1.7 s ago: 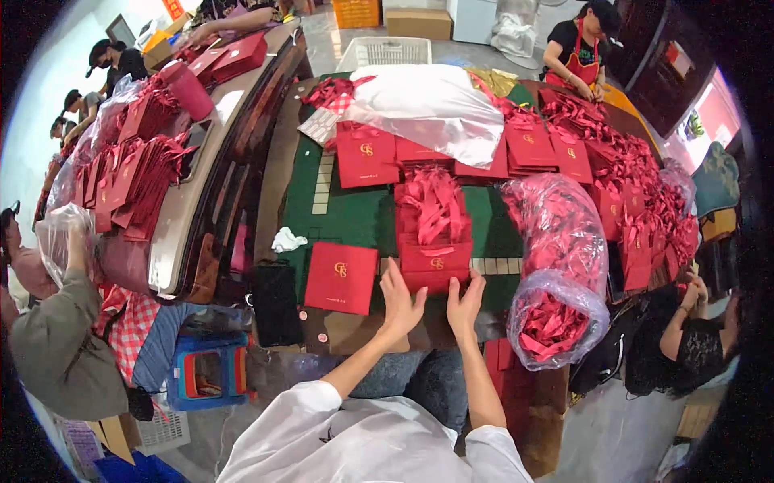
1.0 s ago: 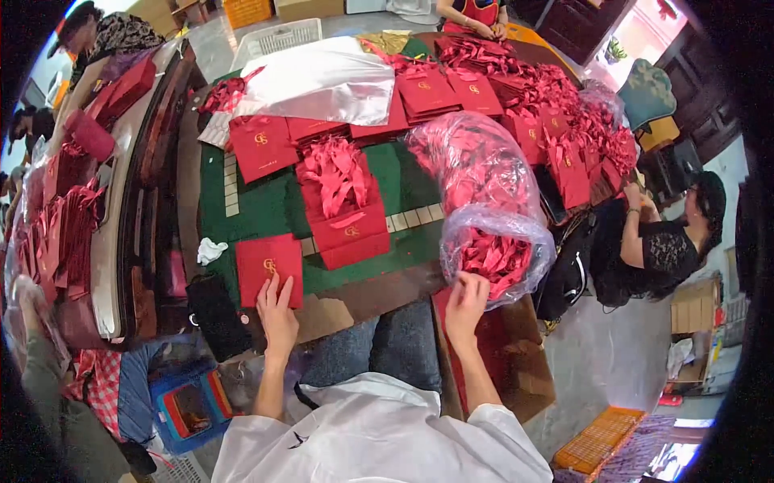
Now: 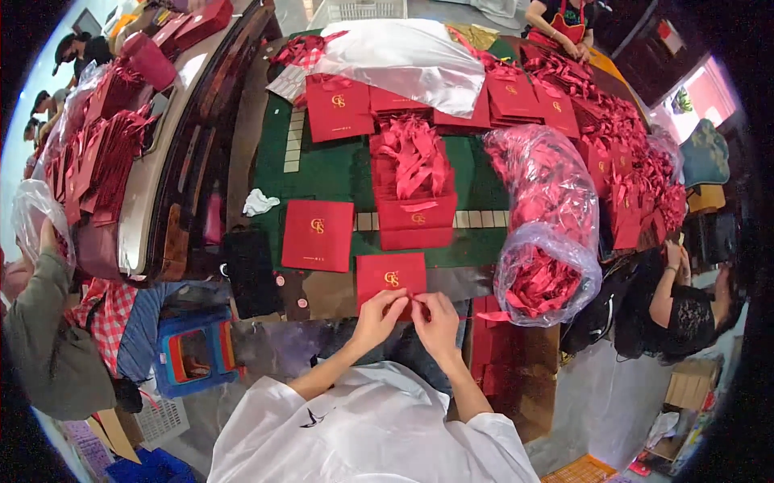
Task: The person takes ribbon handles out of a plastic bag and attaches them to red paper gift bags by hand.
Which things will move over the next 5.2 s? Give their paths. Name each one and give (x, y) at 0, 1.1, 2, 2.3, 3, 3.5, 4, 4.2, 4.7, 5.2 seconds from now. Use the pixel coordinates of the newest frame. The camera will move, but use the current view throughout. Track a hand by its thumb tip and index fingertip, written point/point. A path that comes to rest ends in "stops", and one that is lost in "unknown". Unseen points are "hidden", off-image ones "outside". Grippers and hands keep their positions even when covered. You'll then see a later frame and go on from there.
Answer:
red paper gift bag with gold logo: (392, 284) (396, 294) (405, 301) (402, 304) (398, 307) (403, 301) stops
red ribbon handle: (466, 314) (468, 310) (467, 311) (466, 305) (438, 313) (423, 285) (436, 301) (430, 295) (445, 299) (420, 289)
left hand: (404, 301)/(404, 292) (398, 287)/(396, 260) (405, 287)/(411, 279) (404, 288)/(407, 277) (417, 299)/(419, 294) (414, 284)/(411, 277) (423, 297)/(431, 277) (439, 313)/(443, 290) (434, 318)/(436, 313) (388, 295)/(388, 273)
right hand: (416, 305)/(421, 300) (425, 286)/(430, 283) (418, 285)/(423, 283) (419, 288)/(423, 284) (427, 289)/(426, 286) (442, 289)/(443, 285) (449, 314)/(452, 307) (449, 303)/(454, 298) (462, 289)/(444, 287) (433, 296)/(431, 291)

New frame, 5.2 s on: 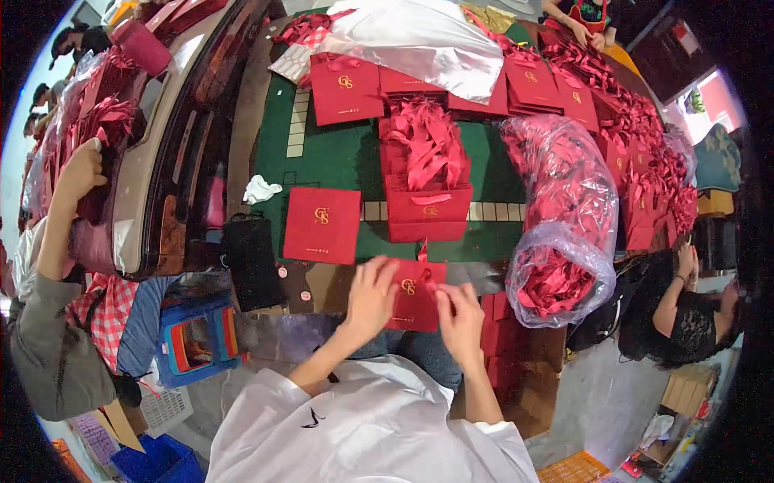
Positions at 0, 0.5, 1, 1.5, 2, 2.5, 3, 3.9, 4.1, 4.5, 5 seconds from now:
red paper gift bag with gold logo: (409, 295) (412, 302) (421, 305) (423, 310) (423, 311) (422, 305) (425, 305) (419, 307) (420, 306) (419, 318) (418, 313)
red ribbon handle: (431, 285) (426, 280) (425, 292) (430, 298) (430, 294) (427, 296) (430, 282) (424, 308) (425, 291) (422, 306) (427, 307)
left hand: (396, 289)/(396, 267) (395, 287)/(399, 269) (395, 281)/(395, 276) (401, 283)/(401, 281) (402, 284)/(403, 283) (405, 287)/(407, 285) (414, 287)/(410, 279) (418, 293)/(418, 288) (417, 289)/(411, 278) (424, 279)/(423, 266) (424, 271)/(419, 267)
right hand: (443, 293)/(441, 287) (416, 286)/(420, 282) (413, 296)/(420, 294) (419, 297)/(427, 296) (418, 298)/(424, 297) (415, 295)/(423, 292) (425, 290)/(428, 282) (426, 278)/(425, 278) (438, 257)/(435, 258) (442, 261)/(440, 257) (446, 263)/(452, 264)

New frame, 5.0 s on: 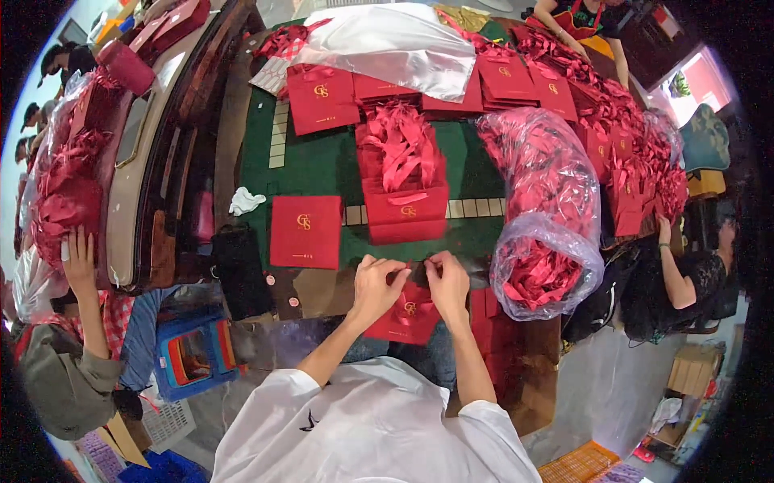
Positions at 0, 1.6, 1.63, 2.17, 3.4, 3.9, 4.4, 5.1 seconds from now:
red paper gift bag with gold logo: (404, 313) (396, 291) (395, 289) (379, 290) (389, 291) (389, 293) (392, 300) (393, 300)
red ribbon handle: (412, 307) (433, 248) (427, 246) (378, 244) (386, 249) (384, 248) (379, 252) (375, 258)
red ribbon handle: hidden hidden hidden (483, 294) (464, 319) (467, 318) (463, 314) (463, 309)
left hand: (406, 271)/(402, 267) (391, 316)/(393, 290) (393, 318)/(400, 293) (402, 330)/(413, 298) (406, 304)/(412, 297) (401, 286)/(398, 270) (394, 281)/(392, 269) (401, 282)/(398, 272)
right hand: (428, 262)/(435, 262) (421, 265)/(431, 251) (414, 265)/(424, 250) (489, 292)/(489, 284) (411, 319)/(417, 314) (420, 288)/(424, 286) (412, 281)/(416, 281) (413, 284)/(417, 279)

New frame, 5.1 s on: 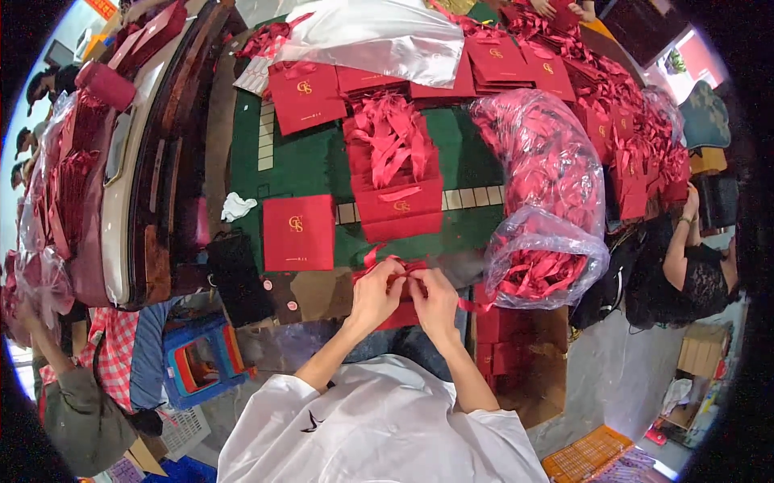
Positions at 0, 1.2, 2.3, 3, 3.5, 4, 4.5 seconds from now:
red paper gift bag with gold logo: (394, 297) (388, 291) (380, 285) (384, 287) (386, 292) stops
red ribbon handle: (373, 256) (387, 249) (375, 242) (379, 241) (383, 244) hidden hidden
red ribbon handle: (466, 304) (424, 279) (409, 274) (410, 306) (422, 274) (420, 269) (417, 263)
left hand: (401, 279)/(397, 269) (412, 282)/(404, 274) (407, 309)/(417, 310) (373, 292)/(371, 285) (363, 270)/(362, 253) (376, 272)/(378, 256) (382, 267)/(378, 258)
right hand: (414, 281)/(417, 275) (436, 265)/(437, 268) (439, 270)/(439, 261) (421, 338)/(419, 335) (385, 278)/(389, 273) (389, 274)/(394, 270) (381, 273)/(387, 271)

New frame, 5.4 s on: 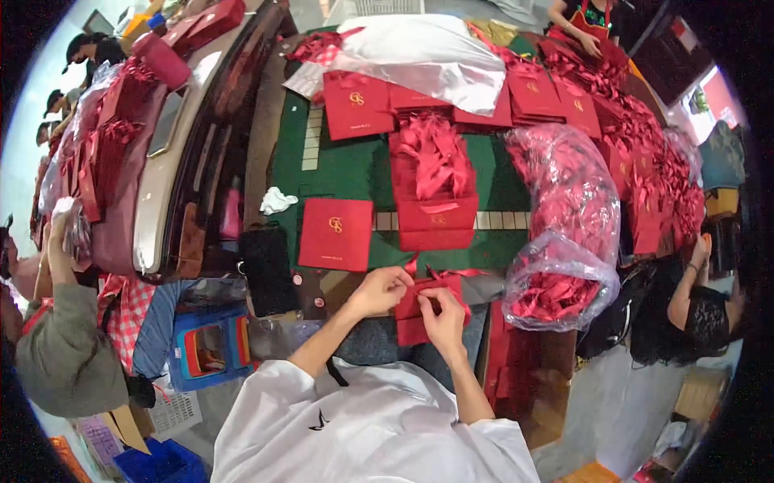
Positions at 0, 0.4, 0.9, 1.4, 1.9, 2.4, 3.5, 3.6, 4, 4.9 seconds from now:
red ribbon handle: (460, 293) (458, 292) (456, 288) (460, 289) (453, 288) (454, 277) (431, 309) (421, 313) (435, 303) (438, 314)
left hand: (402, 291)/(409, 286) (401, 289)/(409, 282) (403, 286)/(409, 282) (404, 288)/(410, 284) (404, 286)/(407, 283) (408, 282)/(407, 275) (412, 297)/(405, 289) (410, 286)/(400, 280) (416, 272)/(411, 267) (428, 280)/(421, 275)
right hand: (424, 297)/(426, 293) (418, 295)/(424, 294) (430, 298)/(432, 295) (424, 294)/(426, 292) (416, 294)/(420, 293) (417, 288)/(422, 283) (411, 267)/(413, 268) (409, 265)/(409, 264) (460, 259)/(459, 257) (441, 274)/(438, 269)

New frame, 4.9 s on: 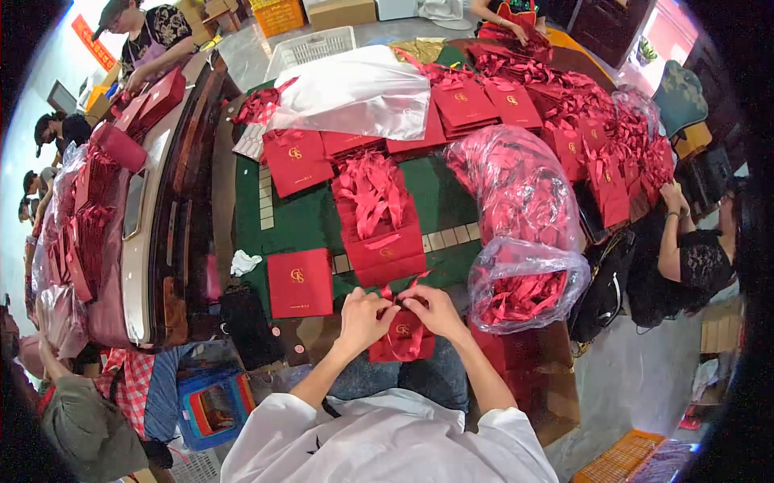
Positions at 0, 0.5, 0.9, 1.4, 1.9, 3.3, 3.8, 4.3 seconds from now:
red paper gift bag with gold logo: (402, 332) (401, 332) (403, 331) (408, 329) (401, 350) (399, 241) stops
red paper gift bag with gold logo: (300, 283) (300, 283) (300, 283) (300, 283) (300, 283) (300, 283) (302, 281) (327, 295)
red ribbon handle: (387, 292) (391, 291) (391, 290) (419, 288) (433, 297) hidden hidden hidden
red ribbon handle: (412, 339) (408, 341) (413, 342) (420, 324) (418, 292) hidden hidden hidden
left hand: (396, 310)/(389, 306) (402, 313)/(397, 307) (403, 312)/(399, 306) (396, 337)/(390, 304) (387, 367)/(382, 328) (391, 263)/(359, 244) (324, 325)/(309, 287) (334, 332)/(337, 314)
right hand: (408, 301)/(405, 297) (408, 302)/(405, 298) (409, 301)/(406, 298) (430, 286)/(424, 286) (439, 260)/(435, 261) (410, 255)/(444, 231) (422, 306)/(438, 283) (500, 322)/(510, 322)

